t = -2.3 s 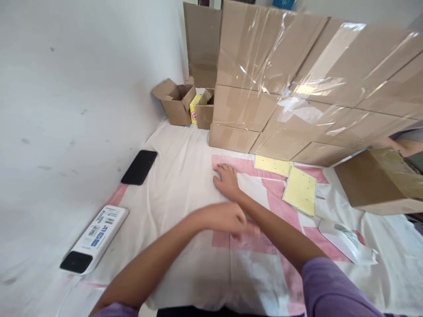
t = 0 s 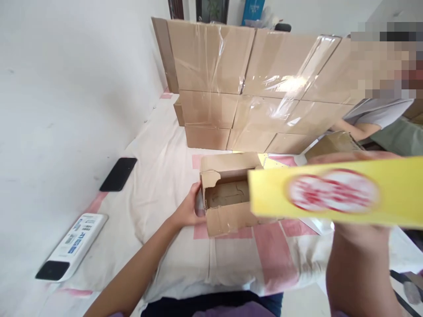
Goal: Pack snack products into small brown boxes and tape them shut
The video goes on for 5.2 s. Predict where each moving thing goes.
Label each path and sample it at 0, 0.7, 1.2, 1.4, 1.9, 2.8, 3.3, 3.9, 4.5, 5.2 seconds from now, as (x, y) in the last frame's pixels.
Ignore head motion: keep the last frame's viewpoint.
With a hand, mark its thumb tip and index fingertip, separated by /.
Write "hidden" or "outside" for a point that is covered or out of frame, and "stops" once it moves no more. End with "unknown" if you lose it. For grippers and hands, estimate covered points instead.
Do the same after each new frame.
long brown cardboard box: (230, 194) (238, 202) (227, 193) (224, 193) (222, 187) (218, 189) (199, 192) stops
yellow snack box: (337, 192) (236, 193) hidden hidden hidden hidden hidden hidden hidden hidden
white tape dispenser: (322, 226) (322, 226) (322, 226) (322, 226) (322, 226) (322, 226) (316, 219) (312, 221) (311, 218) (310, 218)
left hand: (210, 222)/(201, 180) (212, 223)/(193, 176) (205, 191)/(212, 185) (214, 201)/(217, 194) (230, 211)/(234, 200) (230, 205)/(239, 186) (295, 249)/(309, 231) (303, 222)/(317, 205) (308, 220)/(312, 207) (307, 216)/(310, 204)
right hand: (296, 190)/(292, 165) (291, 196)/(271, 174) (263, 194)/(257, 187) (265, 191)/(261, 183) (270, 197)/(265, 189) (271, 194)/(268, 182) (331, 228)/(325, 222) (324, 222)/(316, 215) (325, 225)/(318, 218) (327, 221)/(324, 215)

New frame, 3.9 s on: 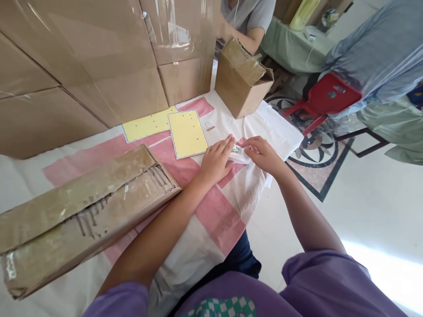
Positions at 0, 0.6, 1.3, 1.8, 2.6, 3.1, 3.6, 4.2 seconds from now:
left hand: (231, 161)/(235, 139) (233, 157)/(232, 143) (230, 155)/(229, 142) (232, 155)/(228, 141) (231, 149)/(229, 149) (232, 148)/(233, 148) stops
right hand: (245, 151)/(238, 148) (246, 154)/(240, 150) (245, 150)/(242, 145) (238, 153)/(237, 148) stops

